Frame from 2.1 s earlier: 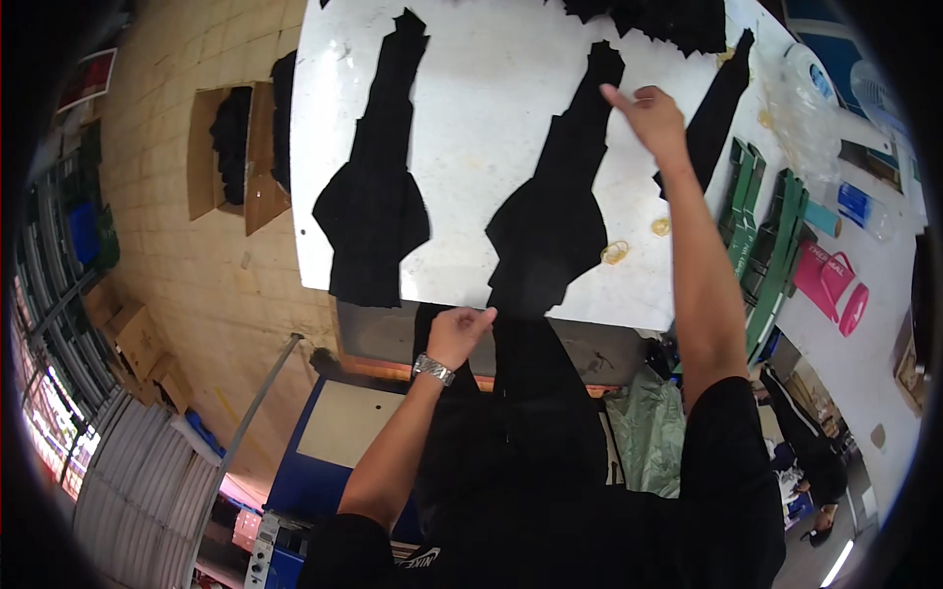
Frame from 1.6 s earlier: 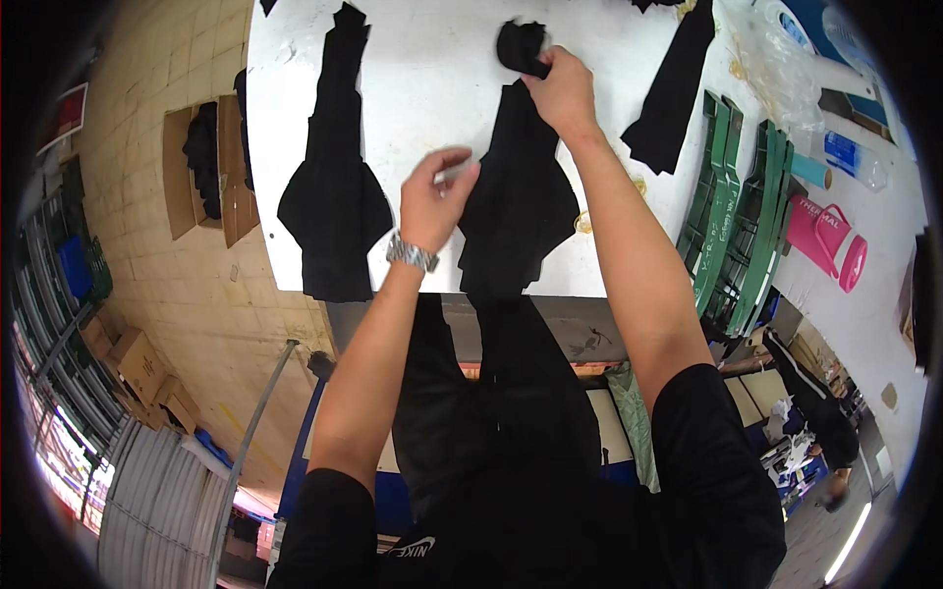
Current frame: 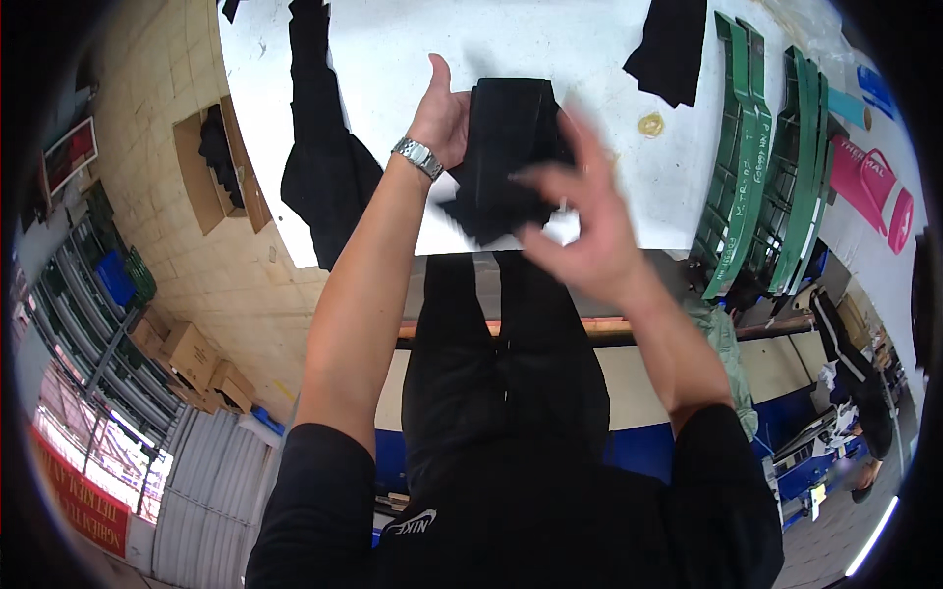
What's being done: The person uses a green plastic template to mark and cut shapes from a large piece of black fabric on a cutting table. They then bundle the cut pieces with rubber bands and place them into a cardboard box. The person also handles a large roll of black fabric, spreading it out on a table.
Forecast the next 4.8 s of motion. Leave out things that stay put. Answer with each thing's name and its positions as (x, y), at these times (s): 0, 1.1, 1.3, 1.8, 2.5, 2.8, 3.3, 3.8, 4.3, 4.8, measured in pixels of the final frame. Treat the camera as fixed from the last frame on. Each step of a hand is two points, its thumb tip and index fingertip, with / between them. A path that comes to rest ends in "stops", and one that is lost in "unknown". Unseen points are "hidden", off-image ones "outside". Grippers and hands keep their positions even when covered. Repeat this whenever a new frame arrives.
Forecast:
stack of black cut fabric pieces: (508, 155) (527, 154) (530, 150) (526, 128) (514, 138) (520, 142) (493, 165) (493, 164) (521, 169) (556, 148)
bunch of yellow rubber bands: (634, 170) (634, 170) (634, 170) (634, 170) (634, 170) (634, 170) (634, 170) (634, 170) (615, 162) (721, 188)
left hand: (428, 55)/(511, 98) (471, 159)/(458, 155) (480, 156)/(467, 157) (512, 159)/(503, 157) (511, 163)/(499, 156) (531, 162)/(492, 152) (488, 173)/(494, 164) (503, 194)/(502, 163) (545, 193)/(546, 158) (586, 166)/(579, 137)
right hand: (518, 222)/(518, 130) (576, 155)/(592, 151) (568, 156)/(580, 165) (522, 156)/(529, 161) (526, 175)/(527, 160) (537, 178)/(537, 164) (510, 203)/(499, 180) (566, 185)/(528, 193) (616, 175)/(620, 171) (716, 192)/(711, 190)

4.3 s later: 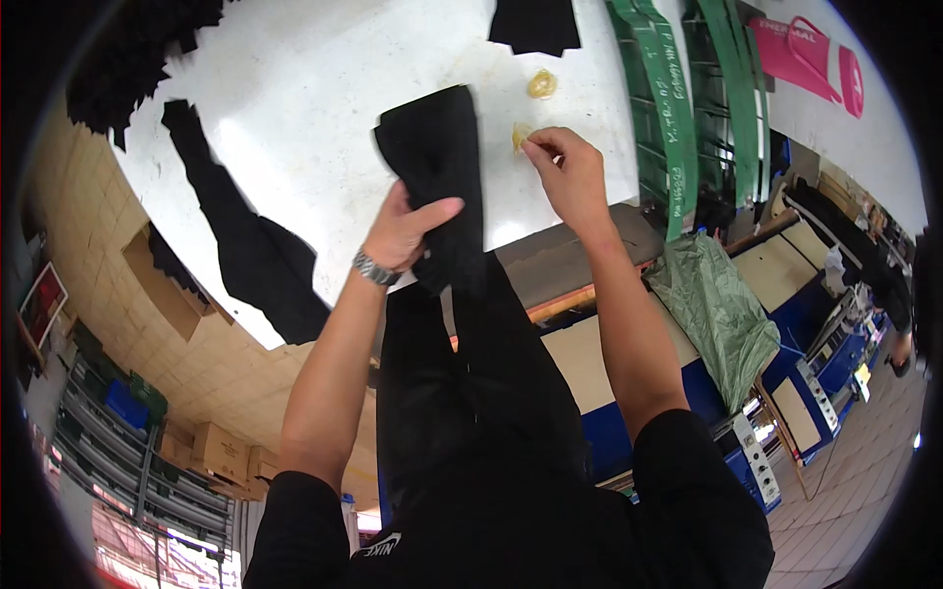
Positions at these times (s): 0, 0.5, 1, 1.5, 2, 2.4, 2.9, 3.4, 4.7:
stack of black cut fabric pieces: (439, 180) (463, 146) (511, 147) (527, 142) (558, 169) (499, 178) (446, 220) (371, 199) hidden
bunch of yellow rubber bands: (522, 138) (643, 121) (640, 128) (637, 135) (503, 122) stops
left hand: (456, 201)/(449, 163) (487, 157)/(474, 128) (524, 169)/(517, 130) (552, 160)/(532, 119) (546, 220)/(530, 130) (512, 214)/(507, 162) (452, 259)/(444, 183) (392, 229)/(373, 172) (297, 280)/(264, 275)
right hand: (527, 151)/(531, 145) (639, 127)/(633, 126) (551, 161)/(548, 154) (637, 145)/(635, 140) (575, 189)/(573, 162) (540, 196)/(540, 171) (634, 137)/(538, 42) (432, 242)/(444, 156) (221, 167)/(228, 129)

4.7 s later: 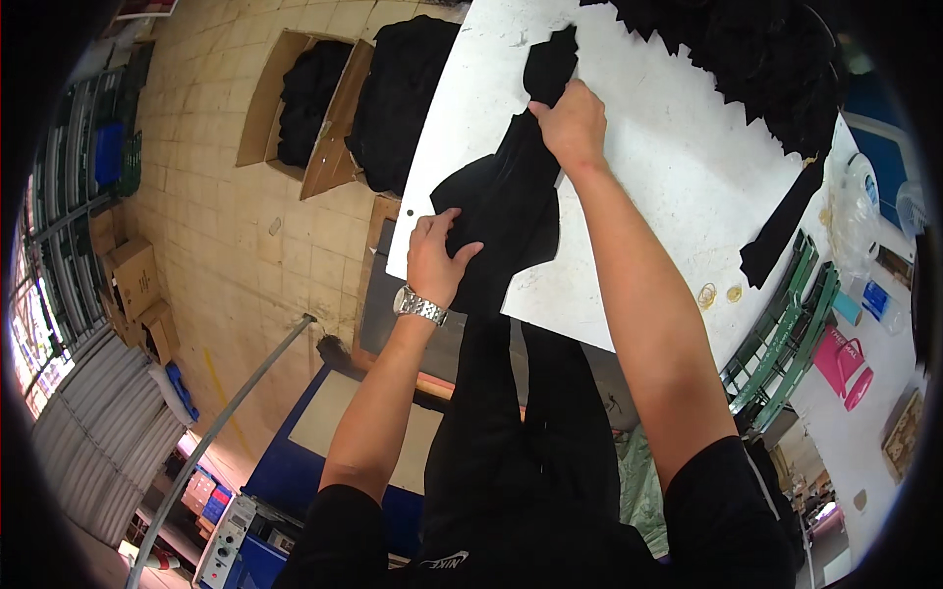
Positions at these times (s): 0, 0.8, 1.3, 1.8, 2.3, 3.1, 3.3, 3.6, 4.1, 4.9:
stack of black cut fabric pieces: (505, 199) (516, 201) (507, 205) (509, 219) (506, 220) (539, 204) (542, 200) (536, 205) (537, 207) (516, 194)
left hand: (479, 246)/(455, 211) (486, 271)/(474, 250) (533, 161)/(537, 173) (513, 146)/(492, 158) (475, 205)/(448, 194) (548, 228)/(530, 225) (547, 231)/(530, 223) (536, 234)/(533, 228) (534, 227)/(529, 224) (514, 215)/(482, 210)
right hand: (535, 107)/(569, 95) (568, 86)/(577, 71) (573, 57)/(624, 25) (487, 332)/(473, 308) (549, 231)/(561, 229) (561, 234)/(561, 237) (556, 234)/(558, 237) (551, 235)/(558, 235) (552, 230)/(555, 232) (527, 240)/(533, 221)

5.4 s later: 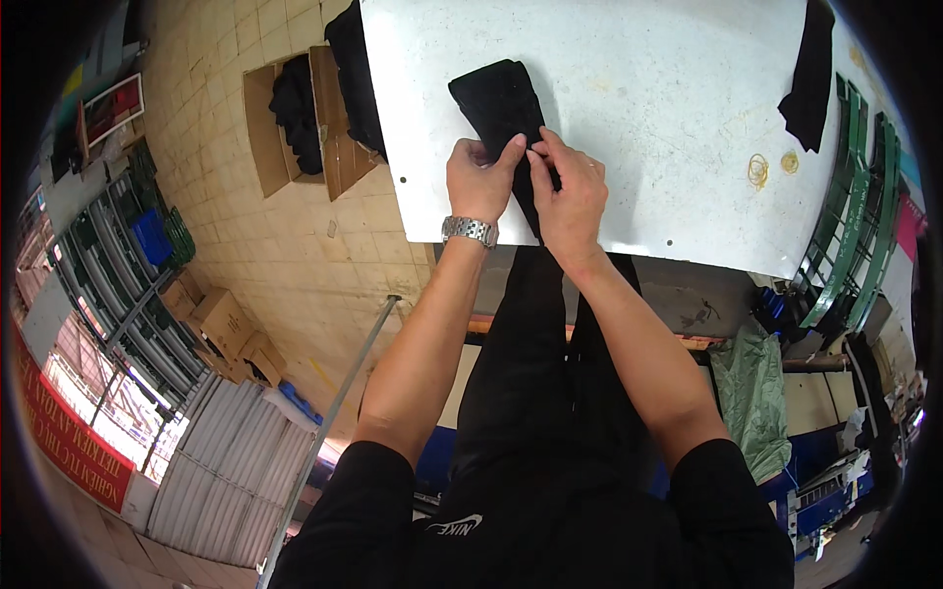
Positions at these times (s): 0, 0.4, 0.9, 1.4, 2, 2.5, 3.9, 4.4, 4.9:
stack of black cut fabric pieces: (507, 125) (510, 120) (507, 150) (583, 183) (728, 179) (738, 179) (706, 178) (672, 169) (692, 253)
bunch of yellow rubber bands: (757, 171) (757, 171) (757, 171) (754, 168) (790, 187) (818, 203) (771, 188) stops
single yellow rubber band: hidden hidden hidden hidden hidden hidden (757, 236) (703, 220) (726, 271)
left hand: (521, 139)/(489, 152) (542, 131)/(499, 138) (526, 143)/(511, 122) (600, 200)/(587, 175) (737, 208)/(730, 167) (756, 202)/(748, 169) (716, 218)/(705, 165) (695, 196)/(675, 161) (656, 278)/(689, 220)
right hand: (537, 159)/(543, 136) (543, 191)/(549, 149) (593, 210)/(588, 186) (746, 185)/(753, 176) (757, 195)/(758, 186) (825, 211)/(823, 207) (861, 251)/(833, 183) (851, 264)/(809, 193) (893, 340)/(804, 169)

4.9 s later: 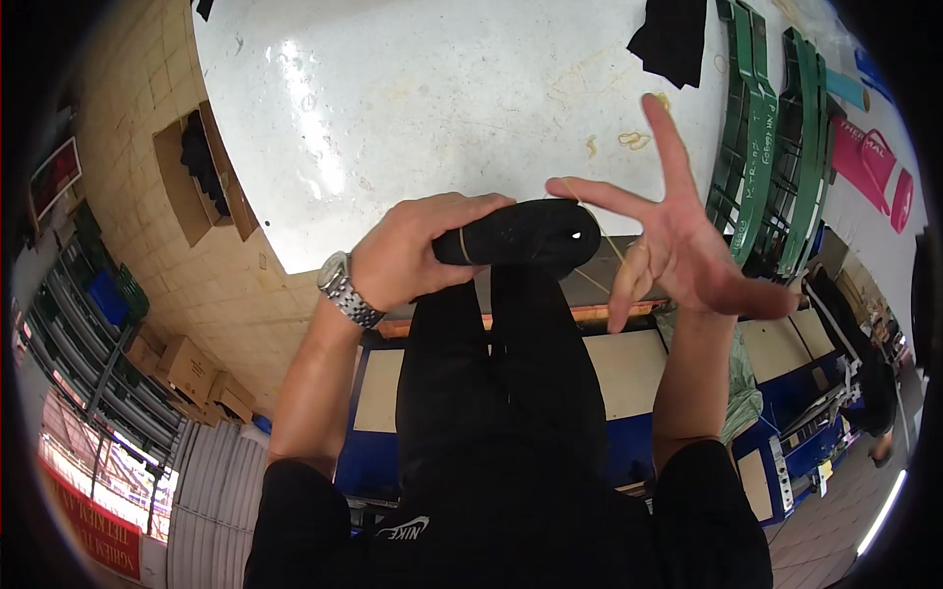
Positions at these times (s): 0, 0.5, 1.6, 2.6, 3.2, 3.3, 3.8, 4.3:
stack of black cut fabric pieces: (519, 236) (534, 211) hidden hidden hidden hidden hidden hidden
left hand: (482, 271)/(506, 202) (503, 261)/(496, 209) (328, 434)/(312, 399) (464, 450)/(474, 426) (605, 490)/(586, 480) (593, 497)/(587, 484) (555, 502)/(556, 495) (592, 478)/(594, 480)
right hand: (814, 302)/(641, 104) (453, 327)/(451, 220) unknown

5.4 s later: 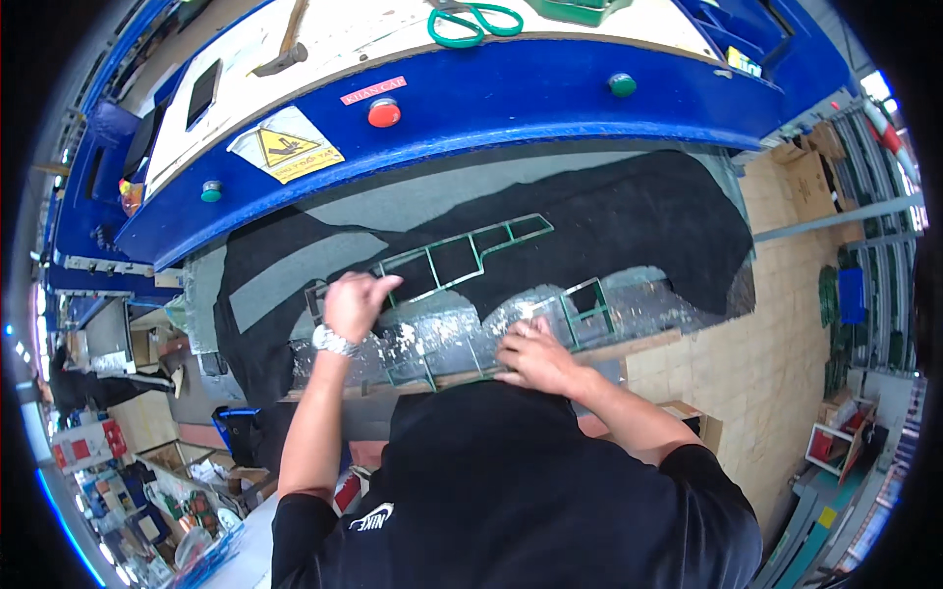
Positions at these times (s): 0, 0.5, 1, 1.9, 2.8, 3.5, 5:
green cutting die template: (430, 267) (428, 285) (230, 367) (342, 349) (321, 396) (413, 548) (414, 535)
green cutting die template: (501, 339) (503, 344) (423, 297) (334, 341) (308, 387) (397, 557) (399, 544)
left hand: (394, 289)/(378, 286) (427, 312)/(414, 258) (255, 362)/(244, 361) (335, 348)/(350, 345) (296, 386)/(296, 381) (401, 564)/(402, 564) (410, 554)/(422, 548)
right hand: (503, 378)/(507, 362) (509, 381)/(510, 384) (488, 307)/(501, 310) (345, 336)/(362, 340) (385, 317)/(383, 308) (386, 427)/(378, 418) (383, 468)/(378, 458)

